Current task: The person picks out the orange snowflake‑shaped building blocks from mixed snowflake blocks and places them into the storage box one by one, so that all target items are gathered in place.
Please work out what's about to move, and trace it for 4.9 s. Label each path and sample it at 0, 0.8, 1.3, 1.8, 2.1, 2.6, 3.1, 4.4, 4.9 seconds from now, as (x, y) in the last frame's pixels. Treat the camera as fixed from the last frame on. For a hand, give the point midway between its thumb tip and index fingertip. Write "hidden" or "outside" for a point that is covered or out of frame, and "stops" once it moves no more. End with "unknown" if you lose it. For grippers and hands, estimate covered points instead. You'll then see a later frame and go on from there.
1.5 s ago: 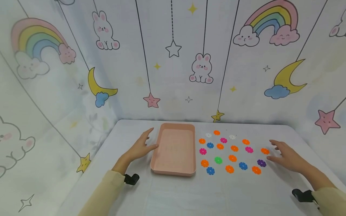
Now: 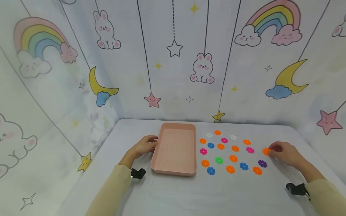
orange snowflake block: (267, 152) (257, 148) (240, 147) (225, 146) (212, 145) (193, 148) (177, 153) (162, 158) (162, 159)
right hand: (272, 152) (260, 149) (243, 146) (227, 144) (216, 145) (195, 148) (179, 153) (163, 158) (167, 158)

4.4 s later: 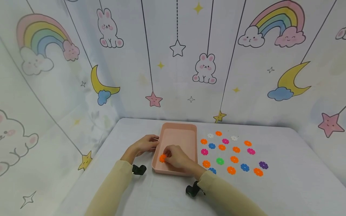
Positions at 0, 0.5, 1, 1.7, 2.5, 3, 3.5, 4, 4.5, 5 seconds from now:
orange snowflake block: (248, 143) (248, 143) (248, 143) (248, 143) (248, 143) (247, 144) (248, 143) (248, 143) (242, 140) (228, 138)
right hand: (165, 158) (168, 158) (182, 156) (217, 146) (250, 138) (251, 143) (252, 145) (253, 143) (246, 140) (231, 137)

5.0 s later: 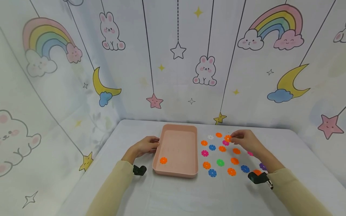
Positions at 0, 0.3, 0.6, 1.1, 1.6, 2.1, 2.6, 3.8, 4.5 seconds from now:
orange snowflake block: (228, 139) (217, 139) (205, 140) (190, 145) (179, 151) (174, 158) (172, 161) stops
right hand: (231, 138) (221, 139) (208, 140) (193, 145) (182, 151) (176, 157) (174, 160) (190, 156) (218, 137)

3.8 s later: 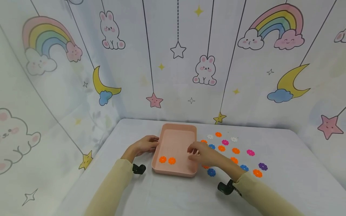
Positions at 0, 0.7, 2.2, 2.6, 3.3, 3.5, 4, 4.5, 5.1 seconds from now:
orange snowflake block: (218, 134) (218, 134) (218, 135) (218, 135) (219, 135) (219, 136) (213, 136) (204, 140) (189, 149)
right hand: (189, 156) (217, 136) (221, 136) (221, 136) (222, 134) (221, 135) (217, 135) (208, 140) (192, 149)

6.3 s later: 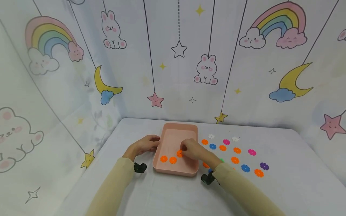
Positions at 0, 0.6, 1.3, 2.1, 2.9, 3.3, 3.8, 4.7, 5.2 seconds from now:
orange snowflake block: (237, 150) (237, 150) (237, 150) (237, 150) (237, 150) (238, 150) (228, 145) (193, 142) (185, 145)
right hand: (182, 153) (183, 152) (212, 145) (240, 149) (241, 150) (241, 150) (230, 145) (196, 142) (187, 144)

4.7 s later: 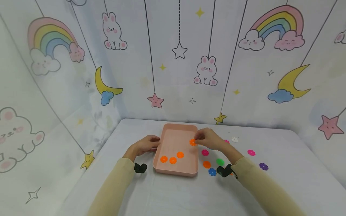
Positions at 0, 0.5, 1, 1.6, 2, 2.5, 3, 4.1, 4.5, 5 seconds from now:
orange snowflake block: (193, 142) (185, 145) stops
right hand: (196, 143) (187, 145) (186, 146) (185, 145) (191, 142) (215, 141) (226, 146) (225, 149) (226, 148) (221, 144)

